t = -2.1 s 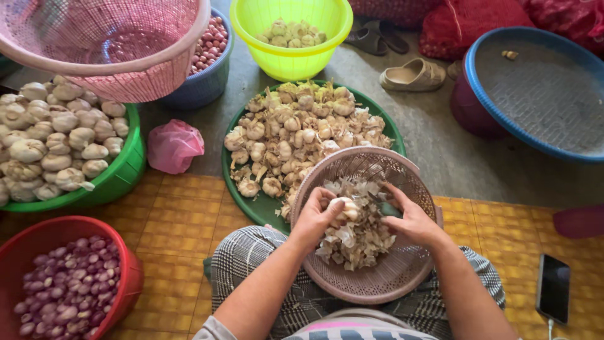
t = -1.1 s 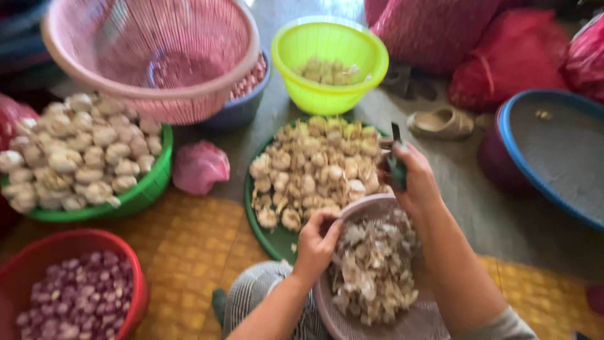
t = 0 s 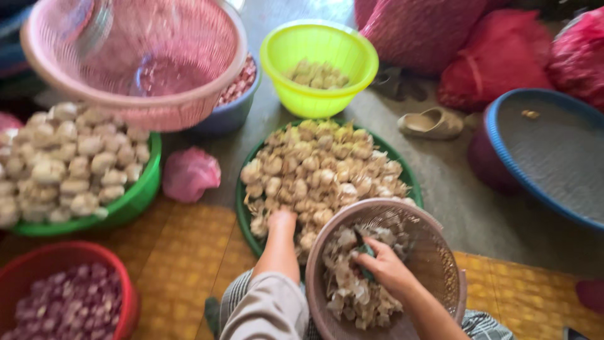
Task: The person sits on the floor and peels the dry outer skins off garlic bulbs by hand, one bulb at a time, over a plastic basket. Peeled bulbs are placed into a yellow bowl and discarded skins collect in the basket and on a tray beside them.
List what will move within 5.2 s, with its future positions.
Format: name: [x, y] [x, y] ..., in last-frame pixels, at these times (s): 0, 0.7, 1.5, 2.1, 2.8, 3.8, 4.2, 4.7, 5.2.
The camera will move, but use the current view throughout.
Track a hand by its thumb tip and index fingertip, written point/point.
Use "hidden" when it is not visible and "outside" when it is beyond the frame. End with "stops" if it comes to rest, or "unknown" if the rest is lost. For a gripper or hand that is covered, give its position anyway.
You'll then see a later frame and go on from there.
small green-handled knife: [364, 253] [381, 263] [380, 278] hidden hidden [388, 260] [377, 260] [392, 249] [381, 254]
left hand: [298, 214]/[294, 210] [365, 272]/[359, 238] [360, 264]/[353, 238] [364, 264]/[355, 242] [363, 269]/[357, 252] [353, 251]/[361, 250] [354, 250]/[355, 257] [356, 255]/[354, 245] [358, 254]/[357, 250]
right hand: [354, 256]/[348, 249] [363, 267]/[366, 246] [381, 262]/[371, 242] [376, 266]/[376, 242] [373, 248]/[370, 248] [370, 261]/[370, 250] [362, 263]/[362, 260] [380, 256]/[378, 244] [366, 258]/[365, 252]

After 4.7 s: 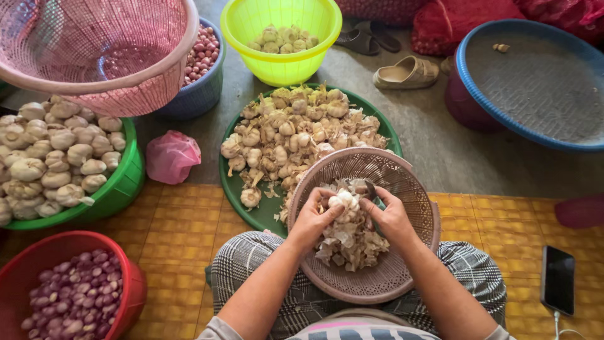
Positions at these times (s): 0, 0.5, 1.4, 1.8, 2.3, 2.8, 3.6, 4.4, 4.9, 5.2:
small green-handled knife: [373, 196] [363, 202] [371, 197] [373, 204] [374, 204] [374, 204] [363, 219] hidden hidden hidden
garlic bulb: [343, 203] [344, 215] [350, 217] [349, 219] [345, 209] [345, 208] [343, 218] [340, 211] [337, 212] [333, 210]
left hand: [338, 206]/[336, 198] [341, 206]/[341, 203] [356, 230]/[347, 210] [354, 232]/[349, 211] [348, 219]/[345, 201] [347, 220]/[345, 199] [350, 230]/[344, 206] [331, 202]/[341, 203] [326, 200]/[338, 205] [323, 198]/[334, 203]
right hand: [362, 204]/[360, 194] [349, 208]/[348, 203] [360, 201]/[357, 198] [361, 204]/[365, 202] [359, 210]/[358, 205] [362, 210]/[359, 202] [354, 223]/[358, 215] [360, 212]/[350, 204] [358, 213]/[350, 198] [356, 219]/[346, 207]

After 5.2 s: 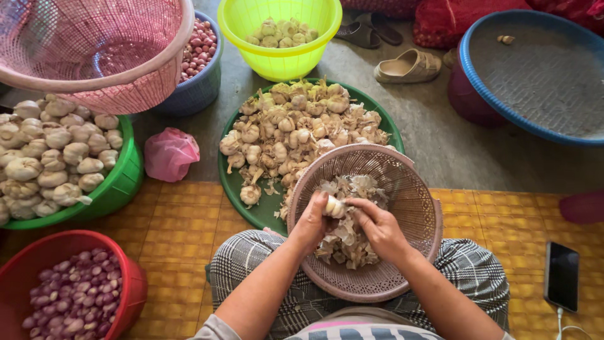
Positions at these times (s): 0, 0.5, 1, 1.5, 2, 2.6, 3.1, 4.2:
small green-handled knife: hidden [358, 226] [368, 208] [369, 207] [360, 199] [348, 188] [343, 199] hidden
garlic bulb: [333, 207] [332, 210] [337, 217] [338, 212] [332, 156] hidden hidden hidden
left hand: [323, 195]/[334, 200] [321, 192]/[339, 210] [328, 204]/[337, 209] [327, 199]/[336, 204] [281, 162]/[291, 157] [304, 191]/[308, 186] [315, 202]/[307, 185] [330, 204]/[326, 198]
right hand: [357, 216]/[346, 203] [355, 215]/[345, 203] [356, 206]/[355, 188] [353, 209]/[355, 189] [343, 145]/[339, 152] [332, 187]/[328, 181] [330, 202]/[326, 196] [367, 204]/[370, 177]

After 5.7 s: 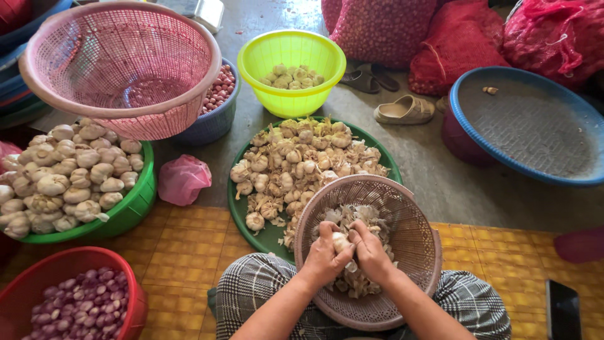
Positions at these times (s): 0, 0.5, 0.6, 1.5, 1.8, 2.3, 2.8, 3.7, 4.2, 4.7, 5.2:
small green-handled knife: hidden hidden hidden hidden [354, 241] [372, 235] [357, 244] [368, 230] [369, 244] [370, 259] [367, 258]
garlic bulb: [341, 243] [348, 244] [345, 239] [337, 245] [337, 246] [348, 232] [338, 248] [349, 240] [347, 243] [344, 237] [339, 239]
left hand: [351, 245]/[334, 229] [351, 245]/[341, 230] [345, 240]/[345, 229] [333, 232]/[335, 231] [333, 229]/[333, 236] [326, 218]/[339, 219] [330, 226]/[335, 233] [355, 255]/[350, 229] [356, 259]/[341, 222] [352, 258]/[339, 225] [347, 250]/[334, 229]
right hand: [351, 233]/[347, 231] [360, 220]/[356, 217] [367, 219]/[362, 216] [344, 242]/[344, 239] [343, 240]/[340, 234] [356, 237]/[355, 228] [349, 236]/[343, 239] [356, 232]/[353, 226] [355, 232]/[353, 225] [365, 238]/[355, 224] [351, 241]/[348, 232]

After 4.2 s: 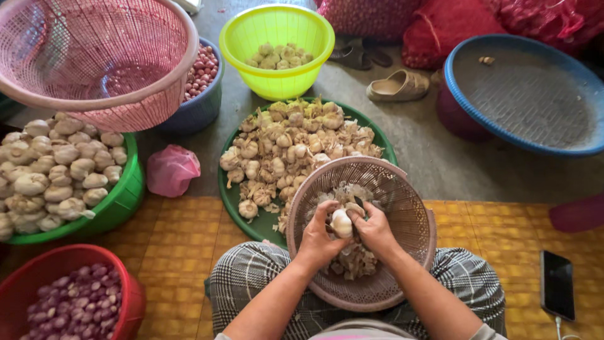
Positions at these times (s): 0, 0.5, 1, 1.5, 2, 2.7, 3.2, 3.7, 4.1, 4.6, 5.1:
small green-handled knife: [364, 223] [365, 238] [363, 237] [360, 236] [364, 227] [370, 216] hidden hidden hidden hidden [366, 236]
left hand: [351, 239]/[335, 202] [347, 238]/[333, 205] [342, 230]/[328, 210] [344, 234]/[331, 209] [347, 237]/[337, 221] [343, 230]/[338, 209] [338, 224]/[331, 212] [344, 233]/[331, 210] [343, 234]/[327, 211] [332, 226]/[327, 211] [338, 233]/[327, 211]
right hand: [350, 212]/[347, 204] [360, 217]/[350, 204] [346, 221]/[343, 212] [358, 219]/[349, 208] [348, 220]/[345, 218] [355, 214]/[354, 208] [349, 223]/[343, 214] [360, 224]/[349, 210] [359, 223]/[349, 210] [353, 225]/[348, 215] [364, 216]/[355, 212]

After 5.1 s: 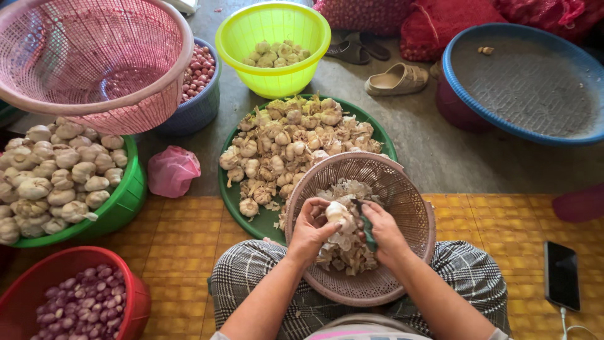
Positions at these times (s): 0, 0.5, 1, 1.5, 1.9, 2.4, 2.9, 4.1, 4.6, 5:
small green-handled knife: [367, 228] hidden hidden hidden hidden hidden [360, 217] [345, 213] [356, 219] [365, 213]
garlic bulb: [248, 207] [248, 207] [248, 207] [248, 207] [248, 207] [248, 207] [248, 207] [248, 191] [324, 206] [328, 216]
left hand: [338, 225]/[327, 204] [338, 223]/[326, 204] [340, 227]/[325, 204] [343, 231]/[331, 212] [337, 223]/[326, 205] [344, 231]/[333, 211] [323, 203]/[320, 209] [257, 177]/[261, 174] [321, 198]/[330, 198] [331, 215]/[332, 207]
right hand: [364, 208]/[355, 204] [356, 220]/[346, 210] [352, 224]/[347, 209] [349, 221]/[345, 217] [361, 219]/[355, 210] [356, 218]/[350, 215] [342, 219]/[340, 212] [330, 214]/[324, 205] [348, 221]/[341, 202] [352, 213]/[351, 197]

